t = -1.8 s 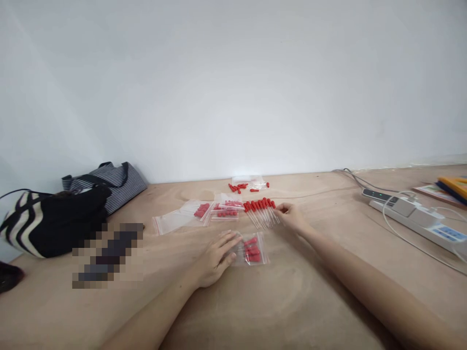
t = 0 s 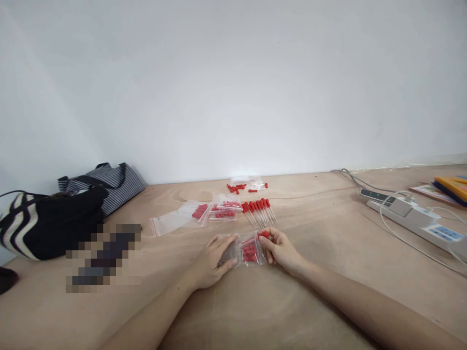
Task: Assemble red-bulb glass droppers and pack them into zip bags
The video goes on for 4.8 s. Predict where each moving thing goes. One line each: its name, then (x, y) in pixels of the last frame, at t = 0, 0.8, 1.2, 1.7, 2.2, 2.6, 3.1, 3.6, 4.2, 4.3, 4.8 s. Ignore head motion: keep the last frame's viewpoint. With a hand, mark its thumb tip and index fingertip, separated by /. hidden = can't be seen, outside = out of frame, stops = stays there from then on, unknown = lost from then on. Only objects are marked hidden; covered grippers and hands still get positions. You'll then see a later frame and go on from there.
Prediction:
clear zip bag of red-bulb droppers: (244, 251) (243, 250) (243, 251) (240, 249) (239, 249) (237, 249) (238, 250) (237, 253) (232, 238) stops
left hand: (235, 261)/(239, 237) (235, 262)/(239, 237) (234, 261)/(239, 237) (235, 261)/(240, 238) (233, 257)/(242, 241) (233, 257)/(241, 238) (233, 258)/(240, 240) (228, 251)/(239, 244) (232, 254)/(239, 254) (226, 249)/(234, 255) (228, 252)/(234, 254)
right hand: (258, 235)/(259, 237) (253, 234)/(257, 236) (250, 239)/(253, 242) (251, 243)/(250, 245) (247, 248)/(246, 242) (248, 247)/(246, 249) (245, 253)/(247, 247) (266, 243)/(259, 238) (259, 242)/(250, 240) (260, 243)/(251, 242) (252, 244)/(244, 238)

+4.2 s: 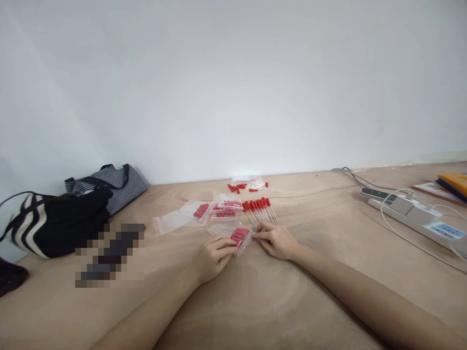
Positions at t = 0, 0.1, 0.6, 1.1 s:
right hand: (260, 240)/(250, 238) (260, 241)/(251, 240) (252, 242)/(245, 236) (260, 247)/(255, 247)

